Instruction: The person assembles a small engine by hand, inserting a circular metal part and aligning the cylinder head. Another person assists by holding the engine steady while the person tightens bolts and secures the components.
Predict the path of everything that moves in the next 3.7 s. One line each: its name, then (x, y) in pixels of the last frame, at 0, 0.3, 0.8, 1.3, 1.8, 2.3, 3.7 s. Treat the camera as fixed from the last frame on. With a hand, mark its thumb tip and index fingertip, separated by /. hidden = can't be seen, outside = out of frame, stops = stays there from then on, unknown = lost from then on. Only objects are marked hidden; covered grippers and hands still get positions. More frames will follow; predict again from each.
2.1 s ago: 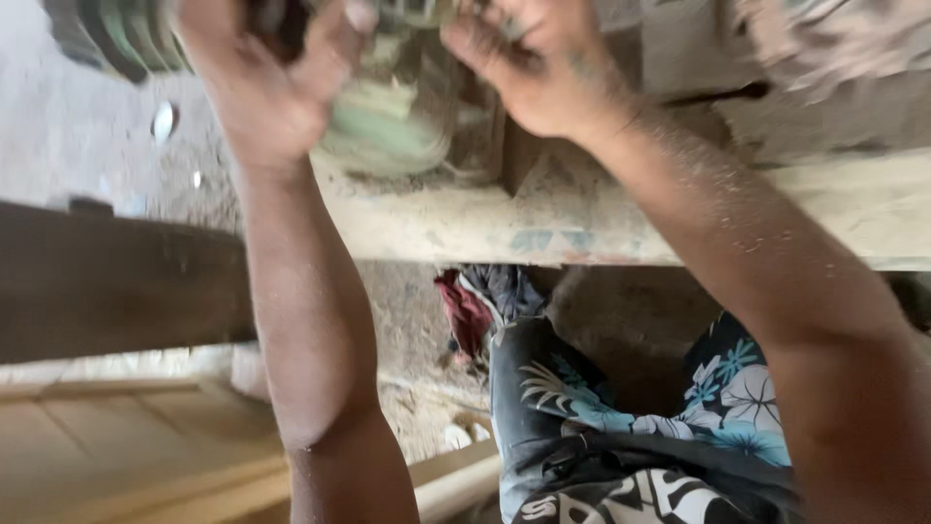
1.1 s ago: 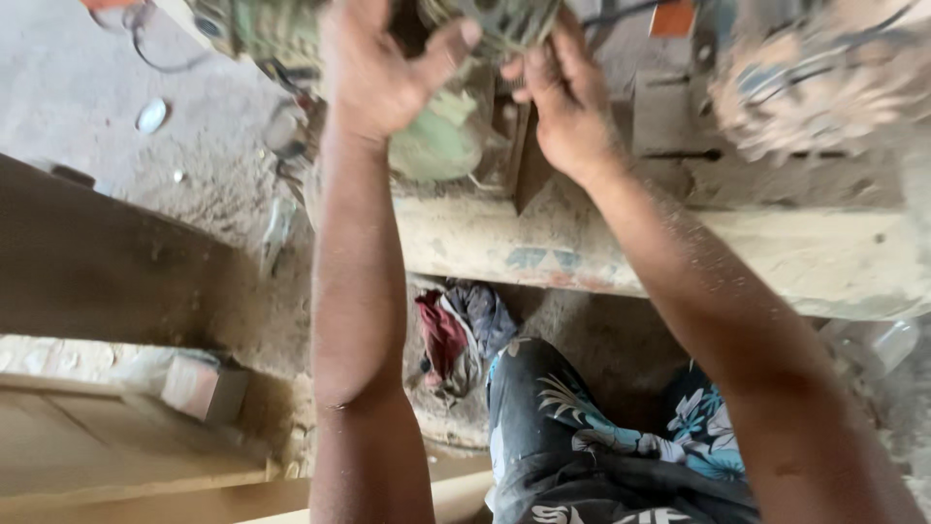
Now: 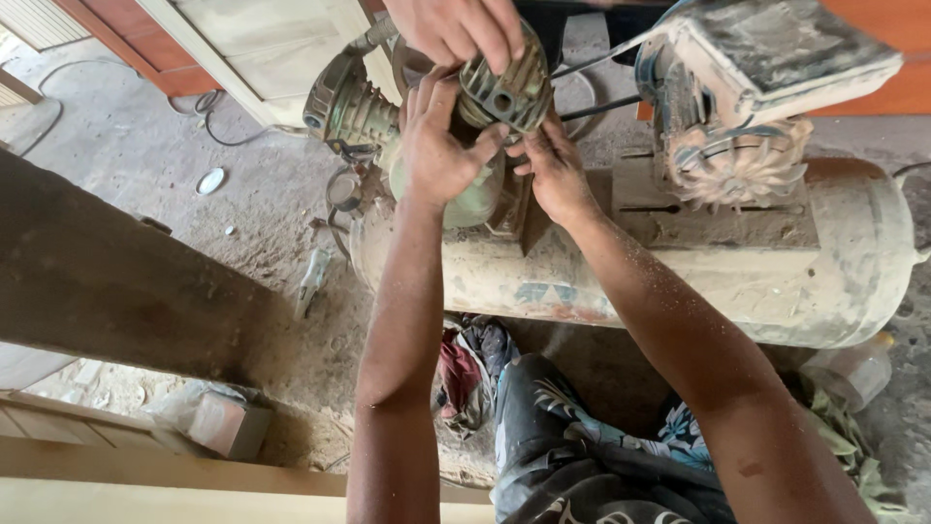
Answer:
round metal valve plate: hidden hidden hidden hidden (515, 142) (514, 242) (658, 381)
left hand: (503, 129)/(465, 71) (499, 129)/(467, 73) (504, 128)/(465, 65) (512, 129)/(478, 99) (519, 166)/(476, 124) (518, 276)/(486, 242) (470, 389)/(469, 380)
right hand: (530, 126)/(527, 101) (532, 123)/(525, 103) (533, 125)/(521, 112) (534, 128)/(525, 111) (547, 159)/(541, 124) (546, 263)/(535, 249) (675, 376)/(673, 379)

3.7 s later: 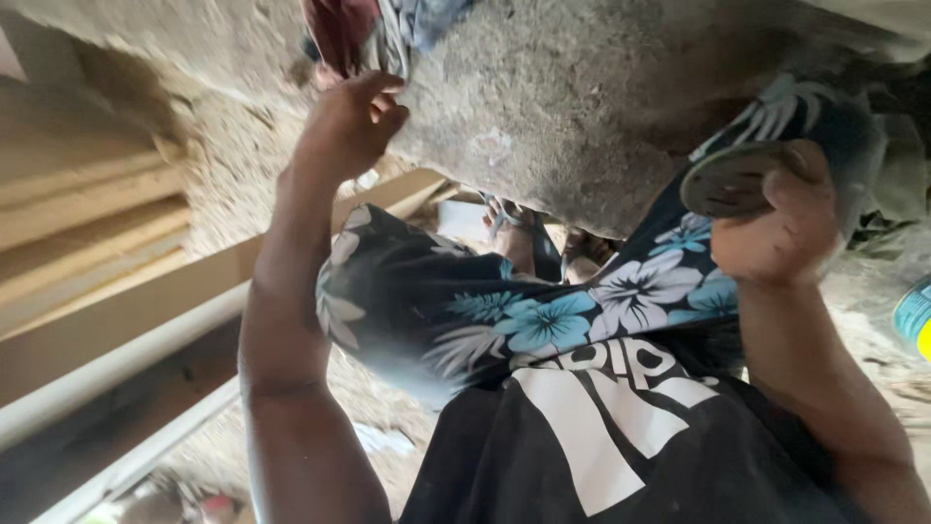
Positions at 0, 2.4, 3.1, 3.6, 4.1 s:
round metal valve plate: (739, 179) (685, 100) (690, 261) (764, 245) (777, 232)
bundle of red, grey and blue rags: (375, 32) hidden (348, 69) (364, 91) (369, 115)
left hand: (404, 118)/(403, 93) (345, 45)/(329, 44) (334, 77)/(326, 71) (229, 98)/(232, 99) (446, 190)/(464, 179)
right hand: (777, 179)/(770, 186) (757, 36)/(692, 51) (745, 228)/(722, 214) (810, 240)/(795, 254) (823, 219)/(796, 201)

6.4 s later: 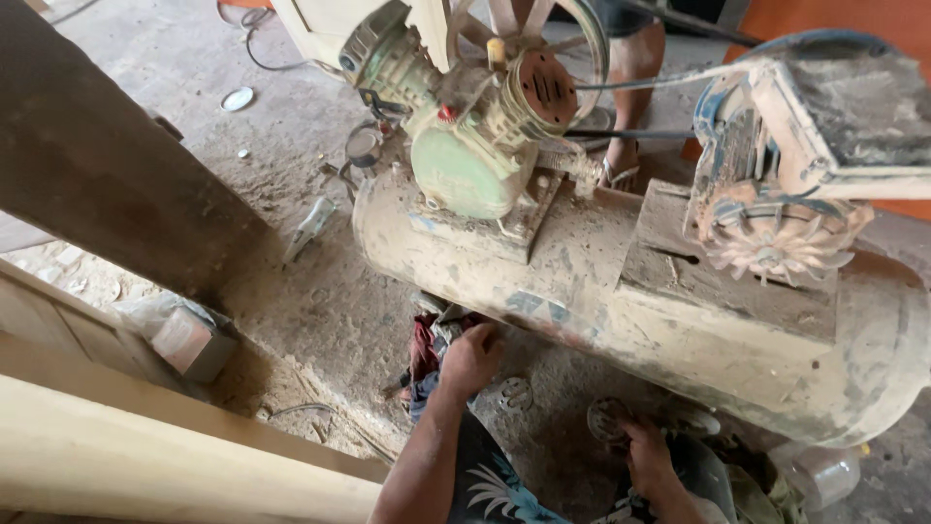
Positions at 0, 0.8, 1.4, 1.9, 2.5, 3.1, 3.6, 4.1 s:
round metal valve plate: (608, 421) (613, 415) (618, 422) (614, 412) (612, 408) (605, 404) (601, 401) (606, 408)
bundle of red, grey and blue rags: (435, 349) (433, 354) (434, 357) (436, 352) (438, 347) (440, 337) (448, 330) (444, 327)
right hand: (622, 411)/(614, 406) (622, 393)/(620, 375) (586, 424)/(605, 386) (627, 397)/(623, 389) (624, 396)/(626, 404) (619, 396)/(616, 392) (612, 400)/(610, 395) (618, 407)/(616, 405)

